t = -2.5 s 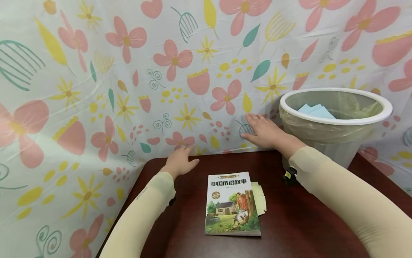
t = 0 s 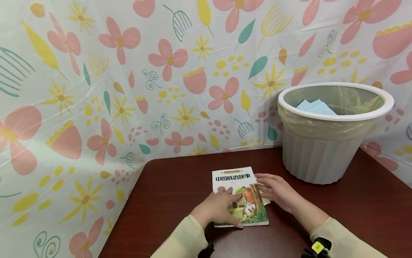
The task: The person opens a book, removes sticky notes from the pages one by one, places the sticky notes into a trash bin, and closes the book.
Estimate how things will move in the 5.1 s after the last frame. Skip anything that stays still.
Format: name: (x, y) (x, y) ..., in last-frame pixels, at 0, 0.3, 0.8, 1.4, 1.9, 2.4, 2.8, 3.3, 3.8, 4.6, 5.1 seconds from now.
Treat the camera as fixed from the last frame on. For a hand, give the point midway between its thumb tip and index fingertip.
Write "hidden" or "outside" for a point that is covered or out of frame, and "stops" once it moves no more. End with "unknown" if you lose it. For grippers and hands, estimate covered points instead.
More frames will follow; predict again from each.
Chinese storybook with illustrated cover: (239, 196) (239, 195) (238, 194) (238, 195) (234, 197) (227, 197) (221, 196) stops
left hand: (250, 210) (252, 212) (253, 197) (248, 189) (237, 175) (216, 166) (200, 160) (186, 160) (184, 167) (195, 175) (205, 180)
right hand: (263, 177) (266, 172) (269, 169) (257, 174) (239, 171) (217, 176) (208, 192) (204, 212) (206, 223) (209, 230) (209, 229)

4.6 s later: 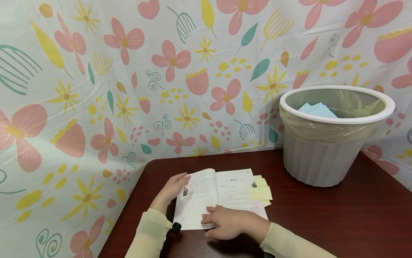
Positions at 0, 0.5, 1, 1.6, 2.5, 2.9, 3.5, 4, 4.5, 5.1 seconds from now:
left hand: (196, 175) (206, 180) (221, 179) (230, 178) (250, 176) (253, 184) stops
right hand: (209, 230) (210, 229) (211, 228) (245, 199) (261, 187) (265, 188) (269, 189) (265, 190) (264, 193) (262, 196)

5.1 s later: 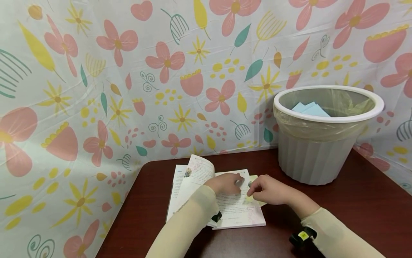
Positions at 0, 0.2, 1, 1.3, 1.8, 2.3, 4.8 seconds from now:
yellow sticky note: (254, 197) (253, 199) (253, 204) (254, 203) (264, 185) (285, 128) hidden
right hand: (257, 196) (257, 198) (257, 199) (257, 197) (266, 176) (287, 116) unknown

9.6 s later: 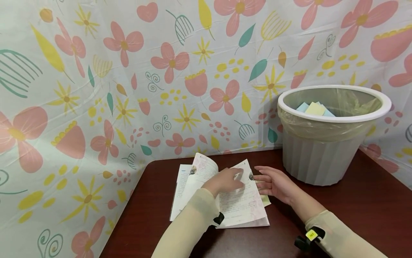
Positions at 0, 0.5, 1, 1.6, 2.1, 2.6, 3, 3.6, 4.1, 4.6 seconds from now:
left hand: (251, 177) (243, 180) (227, 186) (214, 192) (205, 194) (195, 195) (191, 197) (189, 197) (194, 197) (198, 193)
right hand: (264, 169) (258, 164) (241, 164) (227, 171) (213, 187) (209, 202) (210, 210) (215, 214) (214, 217) (216, 220)

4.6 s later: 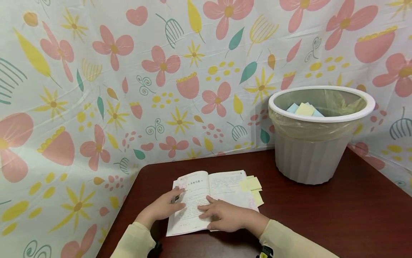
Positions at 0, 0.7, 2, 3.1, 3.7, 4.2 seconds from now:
left hand: (192, 196) (205, 185) (229, 167) (248, 182) stops
right hand: (210, 222) (209, 220) (248, 179) (258, 179) stops

